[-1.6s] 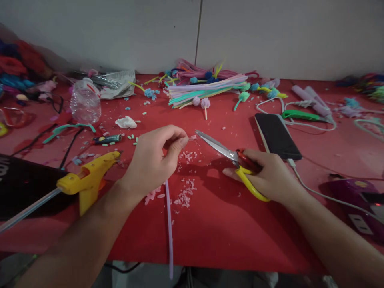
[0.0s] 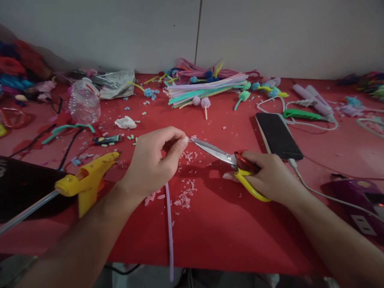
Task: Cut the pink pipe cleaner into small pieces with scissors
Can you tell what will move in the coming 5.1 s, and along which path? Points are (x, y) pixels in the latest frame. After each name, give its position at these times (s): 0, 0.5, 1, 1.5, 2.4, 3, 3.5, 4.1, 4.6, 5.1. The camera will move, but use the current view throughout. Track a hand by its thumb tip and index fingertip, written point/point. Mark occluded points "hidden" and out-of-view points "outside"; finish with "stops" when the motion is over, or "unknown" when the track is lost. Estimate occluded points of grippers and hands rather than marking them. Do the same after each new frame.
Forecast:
left hand: (185, 140)/(185, 148) (185, 140)/(185, 148) (185, 140)/(185, 148) (184, 140)/(185, 148) (183, 139)/(180, 155) stops

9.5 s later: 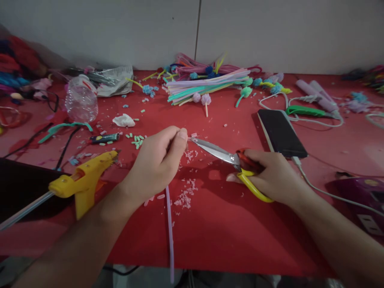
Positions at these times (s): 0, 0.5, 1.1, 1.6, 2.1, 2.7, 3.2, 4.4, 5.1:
scissors with yellow and red handles: (235, 159) (238, 156) (234, 159) (235, 158) (234, 159) (235, 159) (238, 153) (249, 144) (245, 144)
short pink pipe cleaner piece: (188, 139) (188, 139) (188, 139) (188, 139) (188, 139) (189, 139) (159, 164) hidden hidden
short pink pipe cleaner piece: hidden hidden hidden hidden hidden hidden (184, 132) (192, 132) (222, 162)
left hand: (186, 131)/(176, 155) (186, 131)/(178, 154) (186, 132)/(177, 155) (186, 132)/(176, 155) (186, 132)/(176, 155) (187, 131)/(179, 153) (159, 162)/(139, 172) (188, 130)/(187, 132) (213, 164)/(218, 156)
right hand: (222, 176)/(254, 171) (223, 173)/(255, 170) (221, 173)/(255, 171) (222, 174)/(256, 171) (221, 174)/(255, 171) (222, 172)/(255, 171) (223, 169)/(257, 169) (230, 160)/(263, 163) (217, 173)/(240, 165)

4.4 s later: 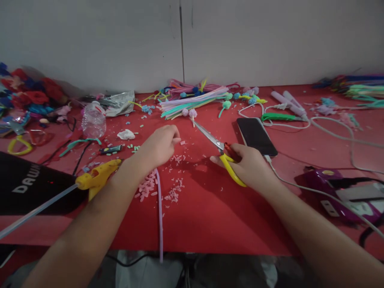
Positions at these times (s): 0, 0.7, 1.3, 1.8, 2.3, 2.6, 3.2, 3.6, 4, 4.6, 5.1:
scissors with yellow and red handles: (221, 147) (215, 147) (222, 144) (218, 147) (215, 150) (214, 156) stops
short pink pipe cleaner piece: (179, 141) (197, 161) (198, 162) (198, 164) (184, 150) (174, 142) stops
left hand: (177, 140)/(177, 141) (195, 165)/(197, 158) (192, 164)/(197, 165) (196, 164)/(200, 165) (184, 150)/(184, 153) (171, 141)/(173, 145) stops
right hand: (206, 160)/(235, 162) (195, 170)/(216, 165) (200, 166)/(219, 163) (198, 169)/(218, 165) (198, 168)/(224, 165) (203, 170)/(230, 168) stops

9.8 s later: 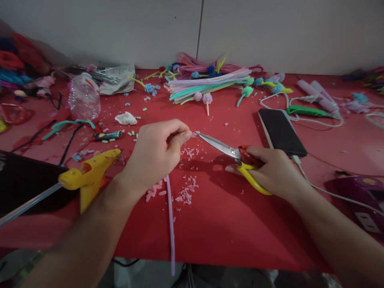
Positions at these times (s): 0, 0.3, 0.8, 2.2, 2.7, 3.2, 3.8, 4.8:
right hand: (223, 167)/(254, 168) (223, 169)/(253, 168) (223, 167)/(254, 169) (223, 167)/(253, 168) (223, 166)/(256, 167) (229, 173)/(257, 172) (231, 164)/(258, 166) (223, 166)/(254, 168)

